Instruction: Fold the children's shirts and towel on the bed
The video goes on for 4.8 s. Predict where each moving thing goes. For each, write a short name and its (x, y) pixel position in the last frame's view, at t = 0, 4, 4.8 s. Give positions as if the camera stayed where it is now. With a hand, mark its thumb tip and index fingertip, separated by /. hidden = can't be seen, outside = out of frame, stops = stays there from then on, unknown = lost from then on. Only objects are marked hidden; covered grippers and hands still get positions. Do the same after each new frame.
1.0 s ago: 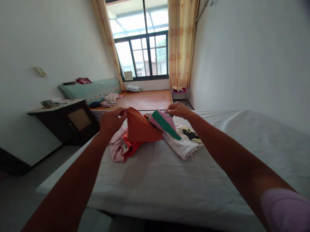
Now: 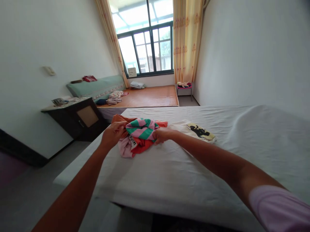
coral T-shirt with VKFK lettering: (143, 144) hidden (144, 131)
green and pink striped cloth: (140, 128) hidden (125, 131)

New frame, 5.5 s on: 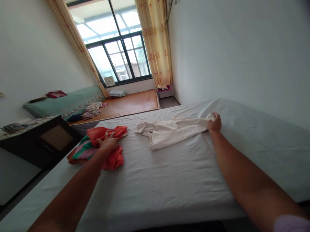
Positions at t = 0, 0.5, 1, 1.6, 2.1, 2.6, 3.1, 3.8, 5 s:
white T-shirt with cartoon print: (170, 132) (172, 133) (162, 152) (166, 149) (168, 136) (172, 138) (173, 151) (170, 140) (171, 140)
coral T-shirt with VKFK lettering: (110, 143) (104, 145) stops
left hand: (119, 144)/(119, 142) (153, 143)/(153, 140) (127, 143)/(130, 150) (140, 137)/(139, 129) unknown
right hand: (211, 120)/(214, 113) (184, 128)/(183, 124) (177, 140)/(179, 145) (181, 121)/(182, 115) (189, 106)/(188, 103) (201, 146)/(196, 141) (230, 183)/(222, 178) (208, 137)/(203, 130) (208, 130)/(208, 128)

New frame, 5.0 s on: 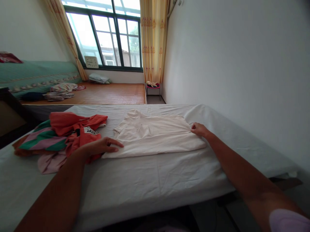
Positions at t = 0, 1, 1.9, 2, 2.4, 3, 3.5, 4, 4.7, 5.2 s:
white T-shirt with cartoon print: (157, 135) (165, 134) (163, 134) (164, 134) (157, 138) (156, 136) (155, 141) (159, 141) (158, 141) (154, 141)
left hand: (118, 152)/(123, 148) (124, 133)/(125, 130) (132, 135)/(135, 130) (134, 137)/(134, 131) (132, 135)/(130, 130) (131, 135)/(129, 130) (128, 120)/(126, 122) (137, 112)/(134, 113) (121, 140)/(123, 137) (116, 144)/(118, 145)
right hand: (191, 129)/(191, 128) (145, 131)/(146, 124) (139, 138)/(133, 136) (136, 143)/(132, 137) (155, 128)/(155, 124) (172, 124)/(170, 120) (179, 117)/(179, 114) (179, 115)/(179, 115) (193, 133)/(188, 134) (175, 131)/(172, 126)

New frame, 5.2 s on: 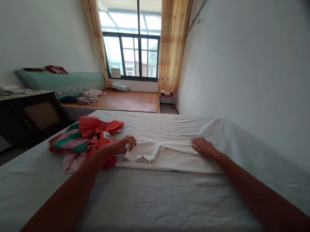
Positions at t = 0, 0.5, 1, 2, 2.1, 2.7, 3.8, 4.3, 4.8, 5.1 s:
white T-shirt with cartoon print: (167, 153) (172, 151) (176, 152) (171, 154) (171, 153) (169, 153) (158, 153) (149, 151) (137, 151) (135, 151)
left hand: (131, 151)/(132, 153) (132, 149)/(134, 150) (141, 142)/(145, 137) (147, 149)/(147, 141) (147, 149)/(147, 141) (146, 149)/(150, 144) (144, 150)/(148, 146) (130, 135)/(133, 134) (130, 140)/(131, 134) (128, 143)/(134, 137)
right hand: (192, 146)/(188, 139) (155, 154)/(155, 157) (157, 142)/(153, 138) (206, 148)/(211, 148) (206, 149)/(213, 150) (204, 141)/(204, 139) (179, 140)/(180, 135) (174, 141)/(173, 136) (138, 132)/(136, 129) (133, 163)/(131, 152)

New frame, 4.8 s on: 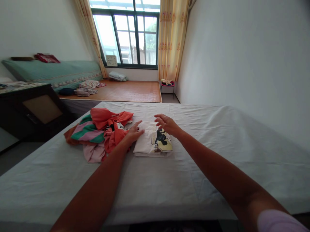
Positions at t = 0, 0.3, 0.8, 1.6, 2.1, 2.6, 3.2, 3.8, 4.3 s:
white T-shirt with cartoon print: (154, 140) (152, 140) (157, 140) (165, 136) (247, 131) (248, 133) stops
coral T-shirt with VKFK lettering: (113, 126) (113, 126) (113, 126) (113, 126) (113, 126) (113, 126) (116, 131) (170, 132) (173, 134)
left hand: (144, 129)/(144, 123) (142, 132)/(147, 127) (152, 135)/(151, 129) (150, 130)/(150, 126) (150, 132)/(150, 129) (151, 136)/(152, 131) (118, 139)/(118, 136) (185, 107)/(182, 102) unknown
right hand: (154, 121)/(151, 119) (153, 150)/(148, 141) (165, 131)/(168, 124) (172, 128)/(173, 123) (249, 122)/(250, 116) (203, 127)/(203, 123) (189, 134)/(184, 131) (189, 137)/(185, 126) (203, 128)/(199, 121)

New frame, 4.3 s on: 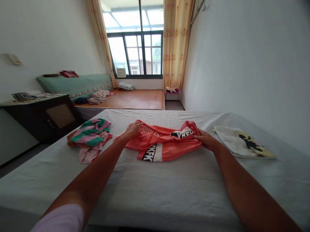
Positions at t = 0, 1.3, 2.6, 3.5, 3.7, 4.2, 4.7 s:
coral T-shirt with VKFK lettering: (162, 141) (155, 134) (159, 147) (157, 144) (157, 142) (158, 149) (162, 138)
right hand: (192, 136)/(190, 129) (180, 155)/(174, 146) (198, 134)/(195, 132) (188, 140)/(186, 138) (194, 159)/(188, 158) (202, 181)/(198, 181) (195, 133)/(194, 137)

